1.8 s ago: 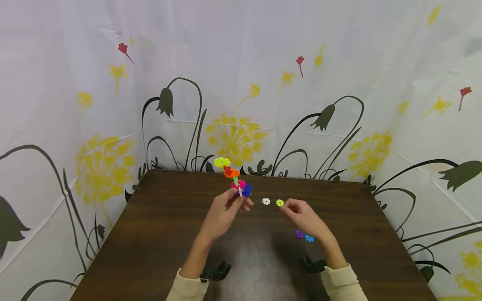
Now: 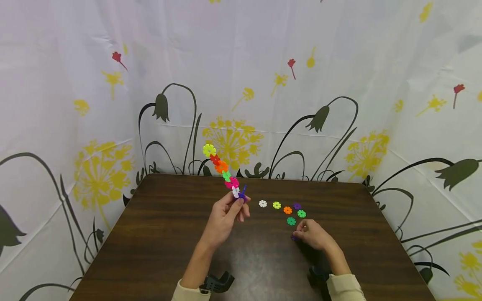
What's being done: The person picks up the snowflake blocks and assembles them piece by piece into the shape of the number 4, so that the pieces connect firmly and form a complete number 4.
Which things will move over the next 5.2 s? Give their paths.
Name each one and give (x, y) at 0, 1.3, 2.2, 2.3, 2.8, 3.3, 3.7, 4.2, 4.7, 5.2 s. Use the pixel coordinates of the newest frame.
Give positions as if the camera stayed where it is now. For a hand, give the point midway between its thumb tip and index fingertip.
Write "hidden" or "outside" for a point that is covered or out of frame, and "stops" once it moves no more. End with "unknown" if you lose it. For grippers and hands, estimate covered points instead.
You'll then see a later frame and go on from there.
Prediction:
multicolored snowflake block assembly: (227, 176) (247, 179) (241, 181) (239, 182) (238, 187) (242, 188) (240, 190) (239, 192) (242, 192) (244, 193)
purple snowflake block: (294, 237) (264, 187) (255, 189) (253, 190) (253, 195) (256, 198) (256, 198) (259, 200) (263, 200) (265, 201)
light blue snowflake block: (303, 240) (303, 240) (303, 240) (303, 240) (303, 240) (303, 240) (303, 240) (307, 238) (303, 243) (296, 217)
left hand: (237, 199) (248, 206) (245, 204) (247, 202) (248, 201) (246, 195) (244, 194) (244, 195) (249, 195) (250, 196)
right hand: (285, 232) (259, 186) (250, 189) (249, 189) (246, 194) (247, 197) (275, 202) (296, 233) (295, 238) (289, 218)

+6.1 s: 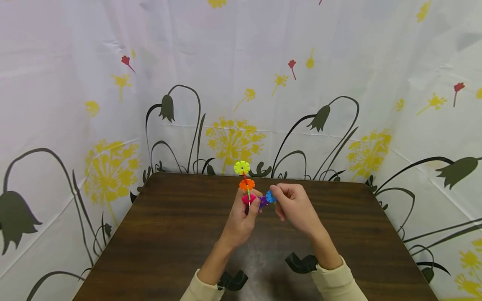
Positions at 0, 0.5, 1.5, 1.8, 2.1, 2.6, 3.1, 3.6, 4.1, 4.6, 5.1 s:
multicolored snowflake block assembly: (249, 193) (250, 195) (232, 187) (233, 186) (234, 187) (236, 185) (237, 186) (241, 190) (240, 190) (240, 187) (235, 184)
purple snowflake block: (264, 201) (261, 201) (249, 195) (250, 195) (252, 197) (255, 196) (256, 196) (259, 198) (258, 200) (256, 200) (254, 195)
light blue snowflake block: (270, 196) (266, 199) (252, 189) (254, 188) (256, 189) (260, 188) (261, 188) (265, 193) (263, 196) (261, 194) (257, 189)
white snowflake block: (304, 226) (304, 226) (304, 226) (305, 224) (304, 224) (302, 207) (298, 189) (277, 185) (271, 187) (266, 187) (264, 181)
left hand: (251, 197) (248, 199) (236, 190) (237, 189) (241, 189) (242, 188) (244, 188) (246, 194) (246, 195) (245, 192) (243, 190)
right hand: (265, 196) (261, 198) (287, 215) (293, 221) (293, 224) (296, 206) (291, 188) (271, 184) (264, 185) (259, 186) (271, 199)

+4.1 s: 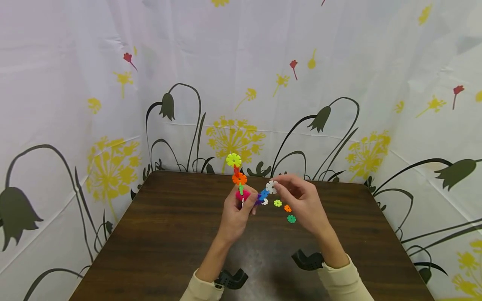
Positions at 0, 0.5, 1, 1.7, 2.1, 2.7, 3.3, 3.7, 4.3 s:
white snowflake block: (272, 186) (267, 186) (265, 181) (262, 178) (268, 180) (270, 184) (271, 187) stops
teal green snowflake block: (291, 219) (291, 219) (291, 219) (289, 218) (290, 208) (286, 180) (281, 181) stops
right hand: (264, 184) (260, 185) (271, 198) (281, 218) (283, 207) (280, 182) (277, 184) (274, 184) (273, 186)

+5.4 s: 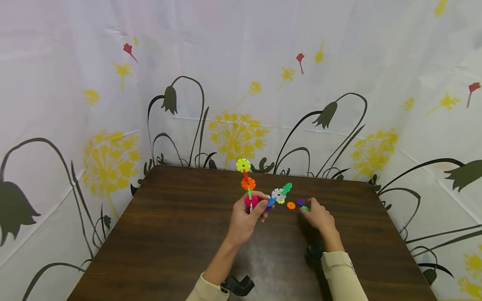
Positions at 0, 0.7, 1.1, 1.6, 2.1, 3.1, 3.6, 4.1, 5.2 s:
multicolored snowflake block assembly: (250, 194) (254, 197) (258, 195) (258, 196) (258, 197) (244, 194) (237, 194) (240, 203) (243, 209)
light blue snowflake block: (271, 201) (277, 205) (280, 203) (280, 204) (279, 205) (262, 201) (257, 201) (259, 201) hidden
white snowflake block: (277, 195) (284, 198) (286, 197) (287, 197) (286, 199) (268, 194) (263, 194) (262, 192) (262, 199)
teal green snowflake block: (286, 189) (292, 193) (295, 191) (296, 192) (294, 194) (274, 187) (268, 189) (264, 183) (260, 194)
light green snowflake block: (304, 208) (303, 211) (310, 186) (306, 185) (302, 187) (280, 180) (274, 182) (267, 174) (261, 185)
left hand: (258, 200) (265, 203) (267, 201) (267, 202) (265, 204) (247, 196) (237, 196) (247, 199) (251, 199)
right hand: (293, 205) (293, 209) (301, 185) (297, 184) (292, 186) (289, 181) (280, 200) stops

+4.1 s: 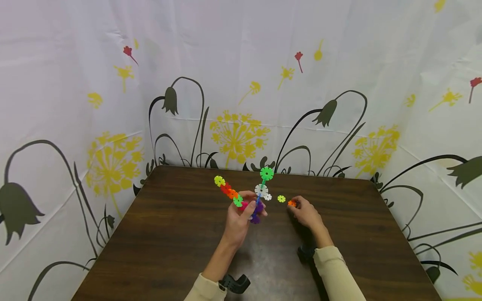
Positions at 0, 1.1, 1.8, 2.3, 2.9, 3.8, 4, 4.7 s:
purple snowflake block: (259, 208) (262, 210) hidden hidden hidden hidden hidden (249, 202)
white snowflake block: (261, 191) (261, 197) (267, 194) (267, 196) (264, 195) (265, 200) (265, 201) (252, 188)
teal green snowflake block: (264, 182) (260, 192) (267, 189) (268, 191) (266, 190) hidden hidden (253, 183)
light green snowflake block: (267, 173) (261, 184) (268, 181) (269, 183) (267, 183) (269, 192) (270, 191) (255, 177)
orange snowflake block: (291, 203) (288, 196) (282, 195) (280, 197) (276, 198) (275, 201) (275, 201) (262, 191)
left hand: (246, 198) (251, 198) (255, 195) (255, 196) (253, 196) (255, 203) (254, 202) (240, 189)
right hand: (280, 202) (281, 199) (275, 196) (273, 197) (270, 200) (268, 204) (267, 203) (259, 194)

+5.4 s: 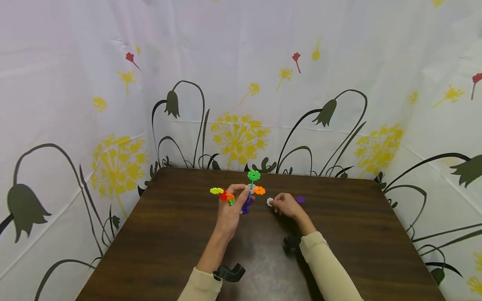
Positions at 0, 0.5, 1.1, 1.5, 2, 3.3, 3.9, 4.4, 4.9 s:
purple snowflake block: (249, 201) (247, 200) (250, 199) (254, 202) (248, 204) (250, 210) (249, 210) (248, 212) (242, 208)
light green snowflake block: (254, 176) (250, 172) (256, 171) (257, 173) (259, 176) (262, 181) (249, 172) (251, 174) (255, 177)
orange snowflake block: (259, 191) (257, 187) (262, 188) (264, 190) (260, 194) (263, 199) (255, 191) (255, 196) (255, 196)
white snowflake block: (270, 201) (273, 191) (273, 191) (274, 191) (270, 196) (271, 199) (262, 191) (262, 196) (263, 199)
right hand: (263, 202) (264, 191) (265, 190) (265, 190) (261, 197) (257, 197) (250, 199) (242, 201) (268, 198)

